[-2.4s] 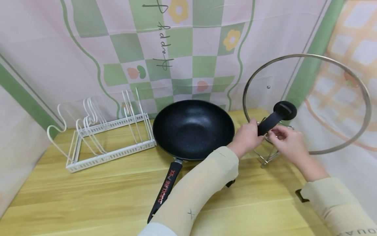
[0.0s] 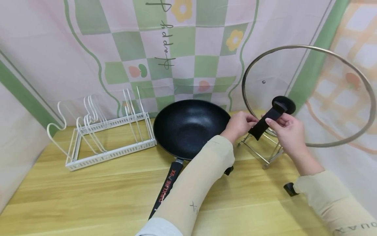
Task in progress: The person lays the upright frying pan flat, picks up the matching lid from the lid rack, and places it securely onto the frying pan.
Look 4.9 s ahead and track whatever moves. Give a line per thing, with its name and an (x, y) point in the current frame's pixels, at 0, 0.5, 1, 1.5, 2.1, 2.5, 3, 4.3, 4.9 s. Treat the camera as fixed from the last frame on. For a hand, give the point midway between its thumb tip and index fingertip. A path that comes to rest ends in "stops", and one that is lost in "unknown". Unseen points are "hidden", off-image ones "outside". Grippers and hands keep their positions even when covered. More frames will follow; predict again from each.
glass pan lid with black handle: (303, 97) (301, 94) (300, 91) (300, 86) (301, 82) (300, 77) (298, 73) (280, 55) (262, 57)
left hand: (266, 123) (266, 124) (267, 124) (265, 121) (258, 117) (244, 115) (227, 113) (207, 108) (199, 104)
right hand: (273, 117) (272, 117) (272, 115) (273, 112) (273, 108) (274, 106) (274, 104) (260, 91) (249, 91)

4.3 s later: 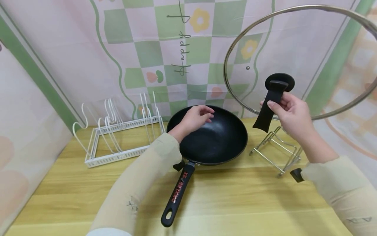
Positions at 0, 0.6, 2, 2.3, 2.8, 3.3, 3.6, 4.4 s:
glass pan lid with black handle: (296, 65) (278, 66) (257, 76) (251, 77) (244, 79) (239, 80) (235, 81) (226, 84)
left hand: (220, 113) (212, 110) (201, 104) (202, 103) (197, 101) (193, 100) (190, 103) (185, 107)
right hand: (274, 98) (263, 99) (254, 102) (254, 101) (250, 101) (248, 101) (246, 100) (236, 99)

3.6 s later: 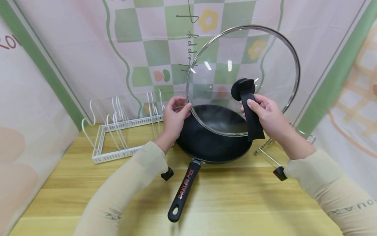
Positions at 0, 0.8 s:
glass pan lid with black handle: (243, 81) (233, 84)
right hand: (253, 101) (244, 100)

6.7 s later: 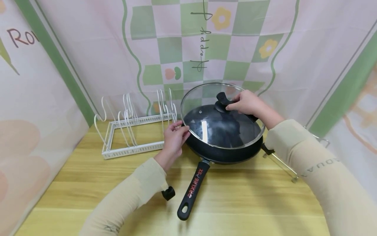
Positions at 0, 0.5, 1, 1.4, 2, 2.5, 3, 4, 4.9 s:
glass pan lid with black handle: (223, 115) (222, 117) (222, 121) (222, 122) (222, 124) (222, 125) (221, 126) stops
left hand: (194, 125) (194, 126) (194, 128) (193, 129) (193, 130) (193, 131) (193, 132) stops
right hand: (235, 107) (235, 108) (234, 111) (233, 114) (232, 116) (232, 116) (232, 118) (234, 121) (233, 122)

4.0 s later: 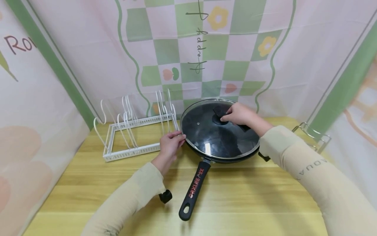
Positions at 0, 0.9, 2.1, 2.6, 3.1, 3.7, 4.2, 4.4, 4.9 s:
right hand: (233, 122) (232, 122) (231, 122) (231, 121) (231, 122) (231, 121) (231, 120) (231, 117) (229, 112)

